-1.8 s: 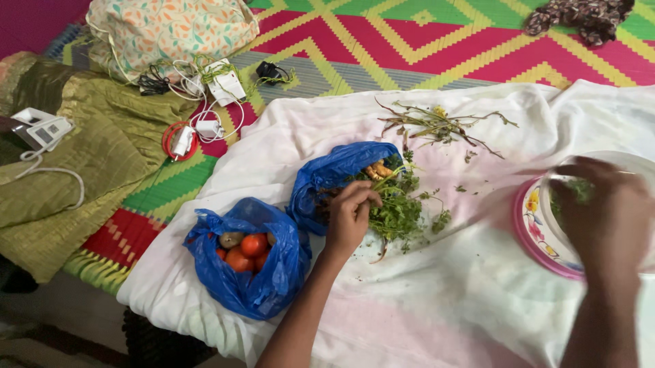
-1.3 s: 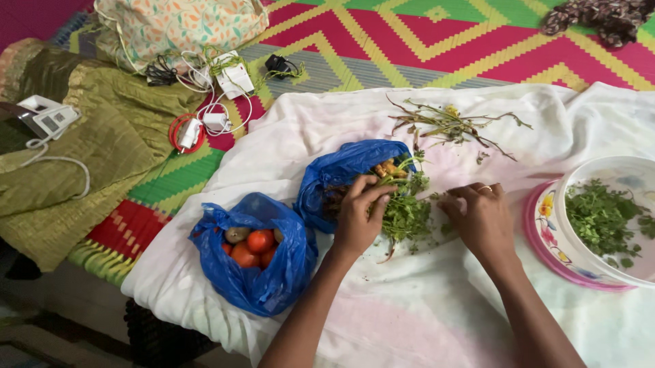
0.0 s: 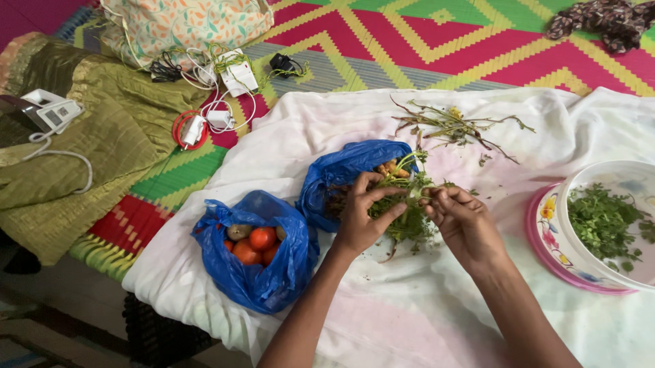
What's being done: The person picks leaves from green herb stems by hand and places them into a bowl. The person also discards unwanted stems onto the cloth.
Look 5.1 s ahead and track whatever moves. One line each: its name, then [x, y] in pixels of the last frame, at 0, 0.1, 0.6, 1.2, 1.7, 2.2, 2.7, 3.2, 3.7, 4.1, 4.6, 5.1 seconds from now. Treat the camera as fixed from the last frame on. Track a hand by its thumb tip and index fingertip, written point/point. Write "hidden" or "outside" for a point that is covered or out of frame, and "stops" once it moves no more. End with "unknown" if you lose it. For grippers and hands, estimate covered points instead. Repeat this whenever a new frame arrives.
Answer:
bundle of green herb stems: [394, 184] [394, 184] [382, 179] [379, 182] [383, 182] [391, 187] [393, 187] [392, 185] [390, 184] [395, 185] [402, 189] [400, 190]
left hand: [405, 210]/[401, 191] [405, 209]/[398, 194] [387, 191]/[387, 190] [382, 188]/[384, 190] [384, 193]/[386, 198] [392, 202]/[391, 206] [395, 200]/[395, 203] [394, 201]/[395, 204] [398, 200]/[391, 200] [399, 201]/[397, 200] [404, 206]/[398, 205] [401, 202]/[391, 203]
right hand: [443, 194]/[439, 195] [438, 196]/[433, 196] [433, 205]/[427, 200] [427, 221]/[417, 219] [444, 201]/[439, 193] [413, 215]/[413, 196] [422, 216]/[414, 203] [442, 205]/[432, 190] [606, 188]/[601, 178] [565, 187]/[565, 179] [439, 203]/[436, 195] [427, 207]/[426, 205]

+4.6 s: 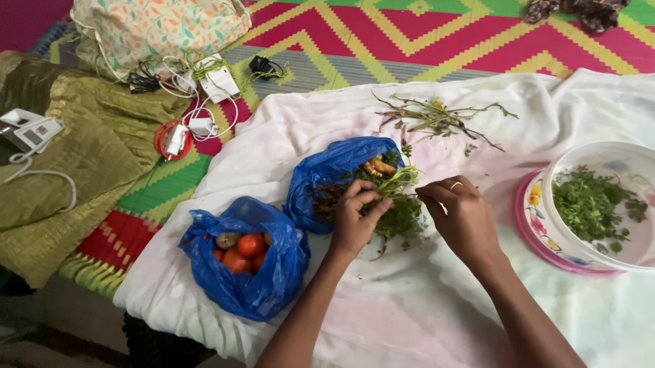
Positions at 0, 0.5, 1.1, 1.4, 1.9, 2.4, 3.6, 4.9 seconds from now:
bundle of green herb stems: [387, 186] [385, 187] [381, 189] [373, 181] [361, 175] [352, 181] [352, 192] [264, 194]
left hand: [390, 203]/[385, 202] [387, 199]/[378, 200] [389, 201]/[381, 200] [379, 193]/[373, 191] [364, 185]/[368, 171] [349, 178]/[356, 168] [361, 195]/[354, 187] [246, 195]/[255, 191]
right hand: [423, 197]/[419, 190] [411, 202]/[411, 200] [417, 211]/[413, 209] [430, 213]/[426, 210] [607, 165]/[611, 159] [425, 204]/[422, 192] [421, 209]/[415, 196] [389, 232]/[375, 212]

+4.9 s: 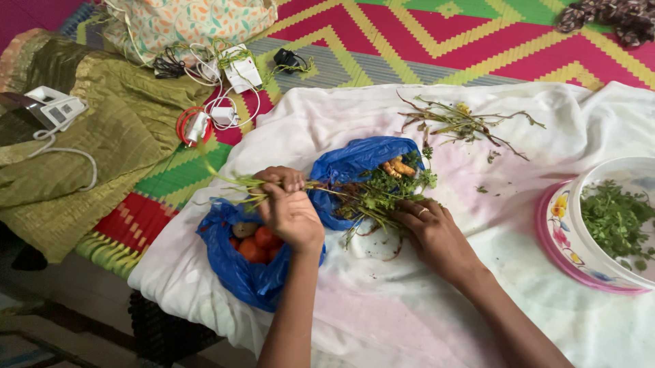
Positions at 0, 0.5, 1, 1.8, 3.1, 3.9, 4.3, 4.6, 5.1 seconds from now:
bundle of green herb stems: [287, 185] [294, 184] [347, 181] [390, 191] [388, 191] [395, 197] [438, 135] [468, 83] [445, 113]
left hand: [269, 184]/[278, 182] [263, 176]/[267, 177] [352, 174]/[356, 175] [407, 211]/[410, 204] [400, 207]/[403, 201] [399, 200]/[410, 189] [401, 207]/[399, 176] [413, 215]/[410, 176] [421, 215]/[419, 182]
right hand: [405, 233]/[393, 212] [404, 227]/[404, 204] [415, 213]/[413, 201] [443, 200]/[436, 191] [434, 206]/[428, 206] [404, 236]/[403, 221] [465, 169]/[463, 156] [481, 99]/[484, 92] [464, 116]/[462, 109]

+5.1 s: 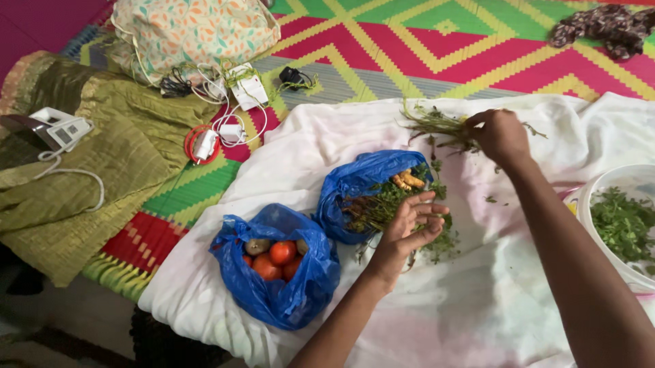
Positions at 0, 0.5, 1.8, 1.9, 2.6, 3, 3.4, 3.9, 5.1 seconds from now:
left hand: [440, 228]/[433, 195] [395, 204]/[386, 189] [403, 223]/[406, 212] [401, 224]/[406, 214] [376, 209]/[383, 194] [383, 223]/[403, 196] [394, 212]/[387, 204] [404, 212]/[396, 206] [409, 210]/[404, 205]
right hand: [469, 127]/[467, 121] [470, 164]/[478, 148] [451, 211]/[447, 205] [450, 211]/[447, 207] [451, 214]/[453, 211] [452, 217]/[453, 215] [461, 211]/[463, 206] [463, 211]/[471, 201] [453, 220]/[453, 214]

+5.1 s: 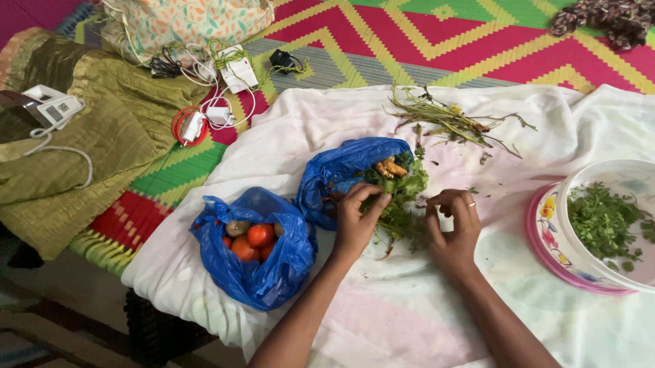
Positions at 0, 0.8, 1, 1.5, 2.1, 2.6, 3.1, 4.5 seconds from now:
left hand: [388, 197]/[383, 192] [385, 197]/[387, 194] [386, 197]/[386, 194] [388, 197]/[387, 196] [390, 201]/[389, 202] [394, 208]/[391, 206] stops
right hand: [431, 208]/[431, 202] [406, 214]/[405, 204] [412, 212]/[413, 201] [430, 200]/[433, 200] [441, 202]/[440, 195] [422, 210]/[421, 197] [422, 215]/[423, 203] [410, 214]/[415, 202]

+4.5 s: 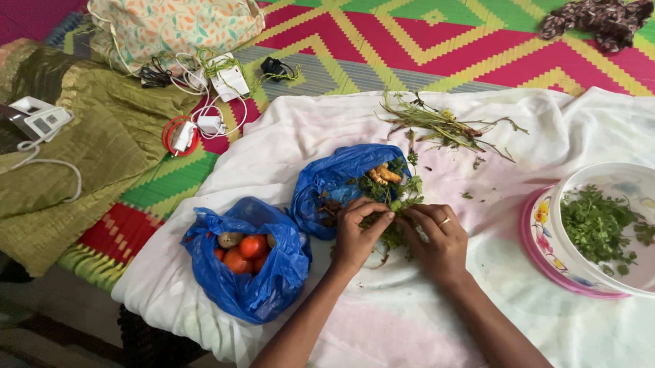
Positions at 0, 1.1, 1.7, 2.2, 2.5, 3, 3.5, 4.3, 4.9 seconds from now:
left hand: [391, 214]/[387, 212] [389, 224]/[388, 223] [380, 208]/[377, 209] [378, 207]/[373, 207] [379, 208]/[375, 207] [383, 209]/[379, 207] [382, 212]/[378, 209] [393, 230]/[390, 224] [377, 213]/[380, 203]
right hand: [404, 221]/[408, 209] [406, 231]/[405, 222] [451, 204]/[455, 194] [642, 198]/[643, 189] [641, 191]/[650, 182] [485, 196]/[486, 173] [408, 215]/[407, 201] [404, 230]/[403, 221] [519, 196]/[515, 181]

